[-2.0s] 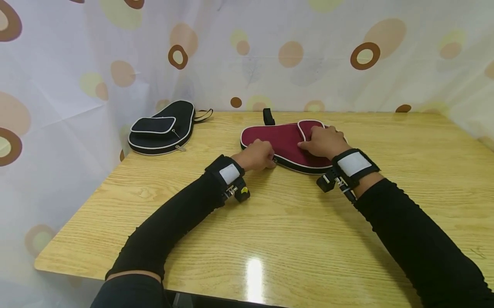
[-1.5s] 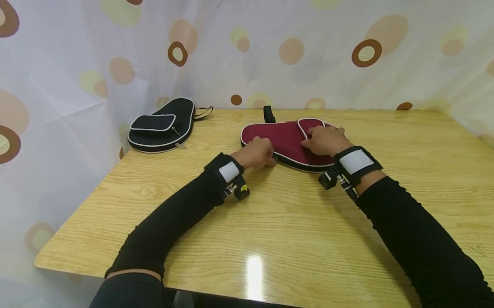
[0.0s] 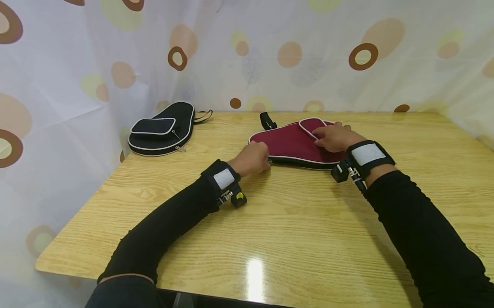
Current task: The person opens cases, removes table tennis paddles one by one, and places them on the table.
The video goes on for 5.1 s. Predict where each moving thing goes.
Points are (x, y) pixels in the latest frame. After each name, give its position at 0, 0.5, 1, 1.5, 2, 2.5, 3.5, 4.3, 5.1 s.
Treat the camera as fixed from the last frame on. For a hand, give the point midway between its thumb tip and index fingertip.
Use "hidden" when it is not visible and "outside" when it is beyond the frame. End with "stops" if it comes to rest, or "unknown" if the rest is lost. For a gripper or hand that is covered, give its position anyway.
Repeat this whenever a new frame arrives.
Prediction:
maroon paddle case with black lining: (301, 144) (305, 143) (307, 142) (310, 141) (312, 141) (311, 140) (313, 139) (314, 139) (311, 136)
right hand: (318, 138) (322, 136) (320, 137) (277, 141) (278, 144) (284, 142) (288, 144) (271, 142) (275, 150)

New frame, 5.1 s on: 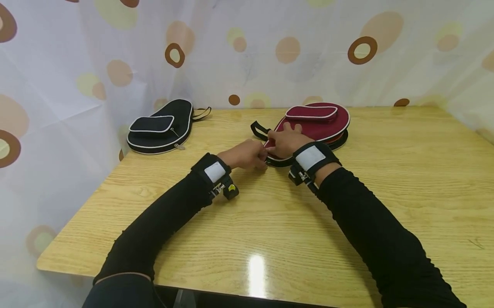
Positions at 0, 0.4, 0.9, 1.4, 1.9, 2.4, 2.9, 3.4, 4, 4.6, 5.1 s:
maroon paddle case with black lining: (310, 132) (307, 131) (302, 131) (301, 131) (299, 132) (298, 132) (297, 132) (297, 133) (297, 134) (297, 140) (297, 130)
left hand: (267, 166) (268, 166) (269, 167) (269, 167) (270, 167) (271, 167) (271, 167) (272, 166) (276, 168) (277, 169) (287, 136)
right hand: (274, 147) (275, 148) (277, 149) (280, 151) (281, 152) (283, 153) (285, 154) (286, 155) (289, 158) (319, 129) (313, 112)

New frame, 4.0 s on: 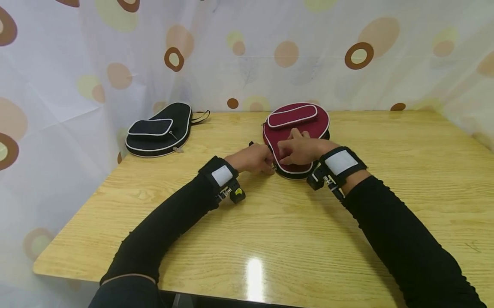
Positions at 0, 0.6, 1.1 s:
left hand: (274, 171) (275, 172) (285, 139)
right hand: (287, 161) (316, 133) (311, 116)

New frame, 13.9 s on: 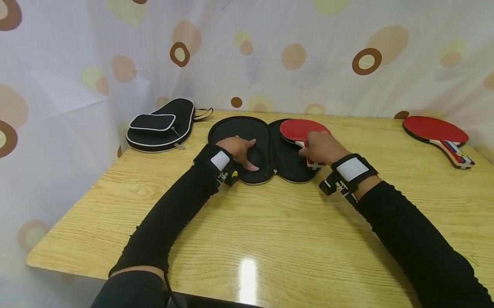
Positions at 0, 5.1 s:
red table tennis paddle: (306, 136) (384, 131)
right hand: (309, 153) (377, 153)

